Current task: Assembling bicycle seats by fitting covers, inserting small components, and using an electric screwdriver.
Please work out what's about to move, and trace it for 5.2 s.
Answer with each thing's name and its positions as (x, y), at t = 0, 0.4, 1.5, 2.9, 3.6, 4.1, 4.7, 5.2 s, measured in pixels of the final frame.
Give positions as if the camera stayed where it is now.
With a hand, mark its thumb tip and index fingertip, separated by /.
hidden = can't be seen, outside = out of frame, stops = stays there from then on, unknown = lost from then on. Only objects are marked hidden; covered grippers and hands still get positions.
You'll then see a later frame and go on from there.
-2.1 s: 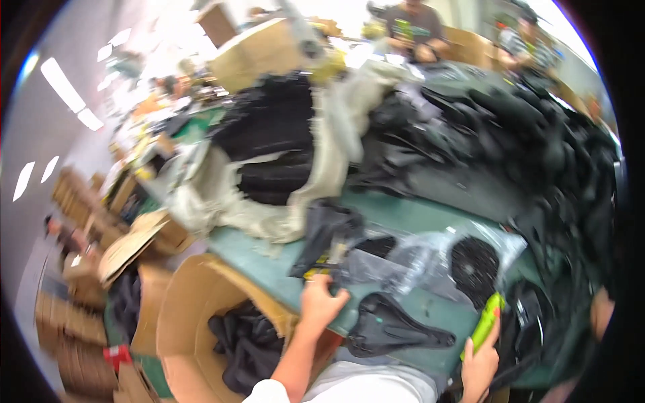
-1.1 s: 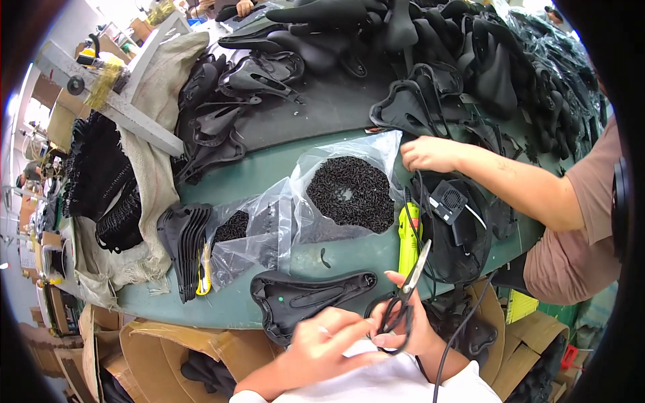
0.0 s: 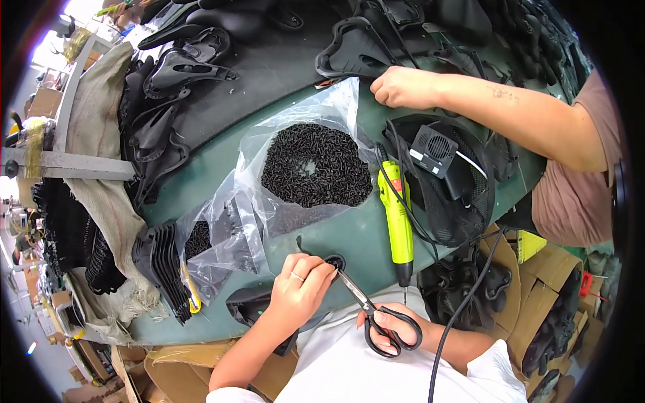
right hand: (375, 311)/(358, 328) (369, 310)/(354, 327) (362, 306)/(349, 328) (368, 306)/(352, 328) (374, 294)/(358, 322) (377, 309)/(365, 325) (361, 310)/(350, 330) (360, 302)/(349, 326)

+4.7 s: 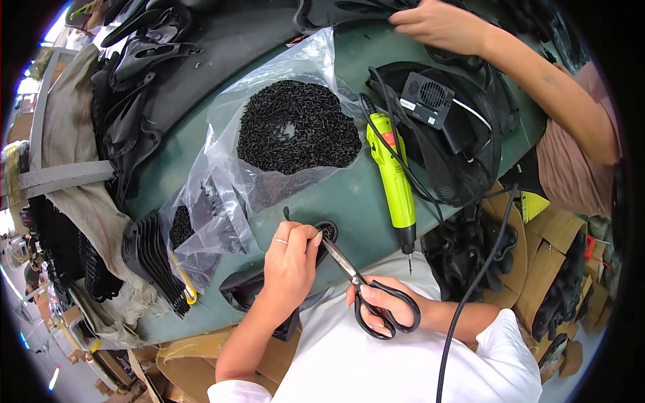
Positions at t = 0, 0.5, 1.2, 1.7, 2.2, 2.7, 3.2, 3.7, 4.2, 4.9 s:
black-handled scissors: (363, 285) (360, 281) (365, 282) (365, 277) (383, 277) (371, 283) (379, 276) (384, 278) (383, 286) (370, 284)
left hand: (316, 235)/(312, 235) (316, 235)/(312, 236) (314, 233)/(310, 234) (319, 239)/(316, 237) (329, 238)/(328, 225) (324, 244)/(321, 242) (326, 248)/(325, 247) (326, 246)/(320, 242) stops
right hand: (362, 285)/(353, 307) (360, 275)/(350, 303) (369, 269)/(349, 303) (366, 268)/(357, 300) (380, 282)/(369, 295) (367, 284)/(365, 305) (374, 273)/(376, 302) (380, 279)/(378, 300) (379, 290)/(379, 308) (366, 277)/(361, 310)

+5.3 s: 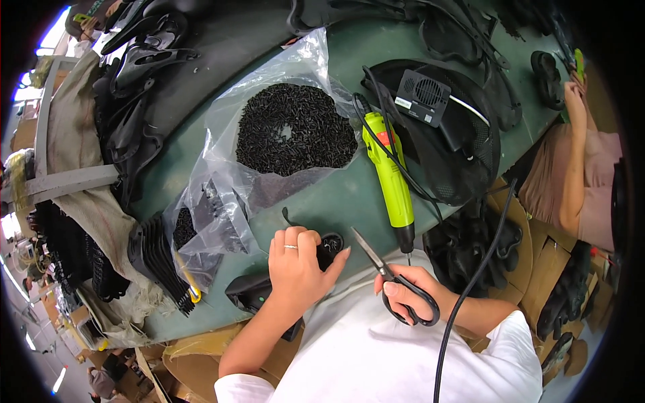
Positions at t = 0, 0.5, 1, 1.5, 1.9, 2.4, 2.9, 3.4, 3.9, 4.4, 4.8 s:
black-handled scissors: (391, 278) (407, 255) (396, 254) (395, 272) (403, 290) (400, 284) (401, 284) (400, 284) (401, 284) (408, 287) (400, 288)
black bicycle saddle with green dot: (266, 288) (286, 279) (264, 270) stops
left hand: (340, 249)/(318, 240) (362, 281)/(368, 260) (353, 268)/(328, 266) (345, 264)/(337, 267) (343, 269)/(339, 276) (342, 271)/(339, 281) (341, 272)/(336, 281) (340, 272)/(337, 281) (347, 273)/(339, 278) (344, 271)/(337, 269) (341, 273)/(337, 274)
right hand: (383, 284)/(380, 294) (404, 262)/(390, 270) (391, 261)/(380, 269) (385, 291)/(387, 284) (396, 307)/(402, 295) (391, 298)/(399, 298) (391, 299)/(401, 294) (391, 300)/(399, 297) (390, 297)/(400, 298) (399, 299)/(408, 301) (390, 301)/(399, 303)

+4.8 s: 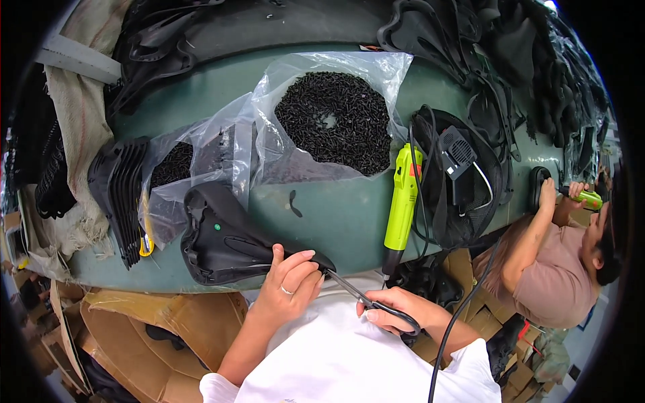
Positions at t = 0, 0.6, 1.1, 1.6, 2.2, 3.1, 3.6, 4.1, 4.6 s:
black-handled scissors: (372, 304) (370, 306) (369, 306) (369, 306) (368, 308) (376, 303) (370, 310) (362, 305) (353, 302)
black bicycle saddle with green dot: (236, 242) (236, 234) stops
left hand: (316, 274)/(315, 274) (316, 278)/(312, 286) (313, 279)/(309, 288) (318, 278)/(317, 281) (317, 282)/(309, 287) (321, 283)/(312, 284) (315, 281)/(305, 282) (317, 286)/(307, 286) (317, 288)/(307, 288)
right hand: (363, 314)/(365, 318) (362, 313)/(359, 321) (356, 319)/(363, 314) (357, 320)/(364, 313) (357, 321)/(362, 314) (363, 317)/(368, 308) (360, 326)/(363, 316) (349, 321)/(354, 312) (339, 318)/(348, 311)

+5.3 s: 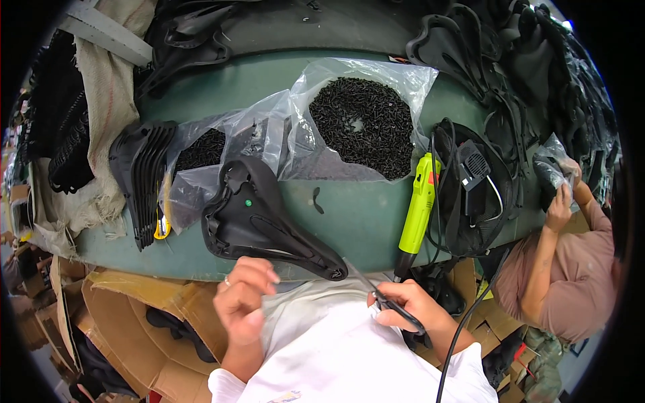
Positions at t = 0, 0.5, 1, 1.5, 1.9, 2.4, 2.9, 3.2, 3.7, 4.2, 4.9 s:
black-handled scissors: (382, 299) (394, 272) (376, 225) (281, 139) stops
black bicycle saddle with green dot: (260, 224) (258, 223) (222, 319) (301, 269) (328, 251) stops
lime green electric screwdriver: (418, 210) (418, 210) (418, 210) (418, 210) (416, 204) (447, 218) (479, 232) (488, 236) (482, 242) (479, 244) (471, 239)
black plastic saddle base shell: (133, 177) (133, 177) (133, 177) (133, 177) (133, 177) (141, 179) (250, 183) (323, 249) (326, 246) stops
left hand: (266, 317)/(267, 305) (313, 274)/(333, 251) (162, 339)/(123, 340) (207, 243)/(210, 243) (253, 239)/(254, 240) (152, 227)/(132, 231) (211, 262)/(189, 250) (265, 287)/(252, 257) (326, 301)/(340, 269) (324, 296)/(343, 266) (327, 293)/(361, 255)
right hand: (372, 320)/(372, 306) (376, 298)/(380, 271) (380, 255)/(391, 208) (354, 242)/(364, 220) (395, 234)/(433, 198) (425, 249)/(464, 214) (447, 257)/(491, 232) (456, 256)/(498, 233) (449, 265)/(493, 240) (440, 273)/(485, 240) (433, 269)/(482, 233)

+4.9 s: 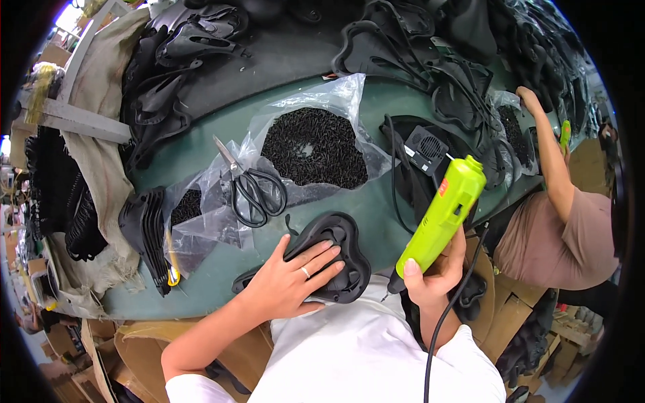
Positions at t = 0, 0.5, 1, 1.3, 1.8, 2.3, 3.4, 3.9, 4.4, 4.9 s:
black bicycle saddle with green dot: (312, 266) (319, 262) (327, 256) (327, 255) (325, 260) (331, 255) (342, 253) (342, 253) (342, 253) (338, 248)
lime green electric screwdriver: (439, 222) (470, 237) (489, 279) (466, 283) (408, 296) (424, 272) (468, 284) (399, 311) (359, 339) (296, 347)
black plastic saddle base shell: (314, 260) (320, 256) (329, 249) (328, 249) (327, 253) (333, 248) (343, 243) (343, 243) (343, 243) (339, 238)
left hand: (323, 304)/(343, 263) (325, 282)/(346, 262) (331, 275)/(351, 251) (332, 276)/(348, 257) (334, 276)/(346, 256) (340, 272)/(352, 253) (321, 230)/(302, 247) (328, 296)/(323, 291) (297, 284)/(255, 264) (292, 268)/(277, 261)
right hand: (407, 261)/(453, 213) (426, 275)/(469, 227) (447, 281)/(462, 240) (420, 296)/(457, 233) (361, 284)/(392, 251) (362, 273)/(393, 232) (409, 280)/(437, 238) (352, 330)/(375, 275) (325, 343)/(345, 290) (276, 337)/(277, 299)

